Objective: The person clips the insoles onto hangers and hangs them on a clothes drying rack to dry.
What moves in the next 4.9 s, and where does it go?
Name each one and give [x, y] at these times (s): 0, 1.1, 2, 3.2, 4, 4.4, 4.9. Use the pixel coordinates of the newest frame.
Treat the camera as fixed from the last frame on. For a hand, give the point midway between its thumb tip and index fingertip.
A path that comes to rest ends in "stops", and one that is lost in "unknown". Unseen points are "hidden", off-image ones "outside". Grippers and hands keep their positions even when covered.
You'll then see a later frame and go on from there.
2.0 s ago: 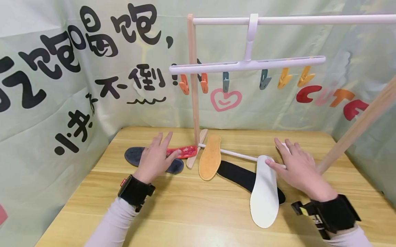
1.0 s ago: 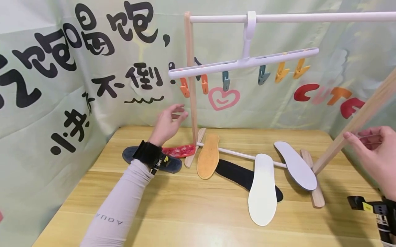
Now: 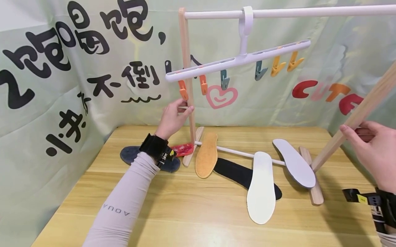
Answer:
wooden drying rack with white rails: [286, 12] [277, 12] [261, 12] [240, 13] stops
white hanger with colored clips: [242, 60] [235, 60] [216, 61] [198, 61] [199, 61] stops
left hand: [196, 106] [190, 108] [176, 111] [164, 113] [164, 112] [164, 112] [149, 117]
right hand: [354, 127] [344, 126] [316, 114] [299, 108] [299, 108] [300, 108] [306, 104]

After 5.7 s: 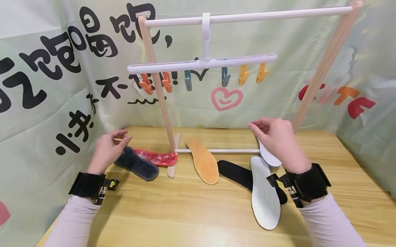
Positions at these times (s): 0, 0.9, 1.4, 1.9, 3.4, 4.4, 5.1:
left hand: [132, 135] [122, 146] [119, 149] [119, 152] [119, 163] stops
right hand: [253, 126] [203, 142] [180, 151] [169, 157] [151, 170] stops

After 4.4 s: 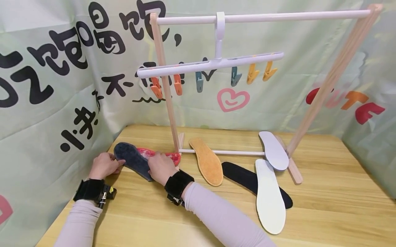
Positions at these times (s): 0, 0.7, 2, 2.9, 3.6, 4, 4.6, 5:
dark navy insole: [136, 162] [136, 164] [136, 169] [133, 161] [134, 150] [135, 149] [137, 144] [140, 145]
left hand: [122, 165] [122, 164] [120, 157] [122, 151] [120, 144] [123, 139] [124, 134] [127, 134]
right hand: [154, 171] [154, 170] [151, 171] [154, 166] [158, 167] [159, 167] [159, 161] [161, 143]

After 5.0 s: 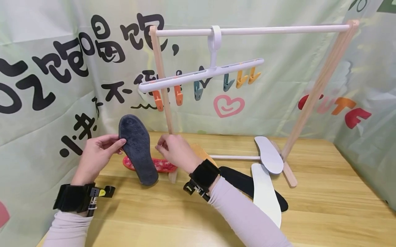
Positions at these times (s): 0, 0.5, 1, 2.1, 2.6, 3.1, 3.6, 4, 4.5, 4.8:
dark navy insole: [139, 150] [142, 152] [143, 153] [148, 155] [151, 156] [159, 156] [165, 151] [167, 149] [168, 148] [170, 146]
left hand: [126, 139] [130, 141] [134, 142] [139, 143] [143, 144] [151, 145] [158, 142] [160, 139] stops
right hand: [159, 148] [162, 120] [159, 103] [156, 94] [157, 96] [158, 96] [160, 96] [160, 97] [161, 97] [163, 95]

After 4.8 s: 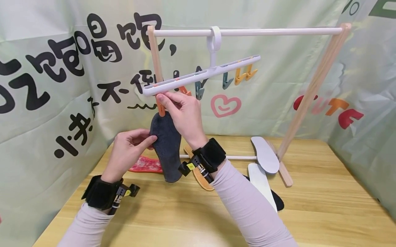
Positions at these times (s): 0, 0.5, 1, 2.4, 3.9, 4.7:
white hanger with colored clips: [213, 71] [221, 71] [223, 71] [228, 72] stops
dark navy insole: [167, 146] [172, 141] [173, 140] [172, 138] [173, 138] [174, 130]
left hand: [159, 137] [164, 133] [165, 131] [163, 130] [161, 134] [156, 138]
right hand: [161, 95] [168, 91] [171, 91] [175, 105] [182, 119] [164, 137]

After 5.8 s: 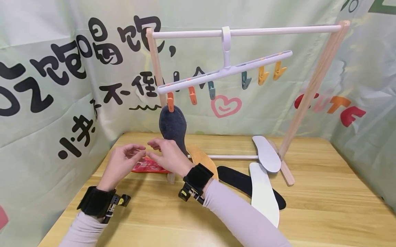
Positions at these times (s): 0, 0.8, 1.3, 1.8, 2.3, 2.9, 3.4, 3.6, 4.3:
left hand: [148, 151] [146, 161] [148, 164] [148, 166] [147, 166] [147, 166] [147, 167] [146, 167] [143, 168]
right hand: [150, 149] [153, 153] [155, 157] [156, 161] [156, 167] [158, 170] [157, 170] [155, 169] [156, 166]

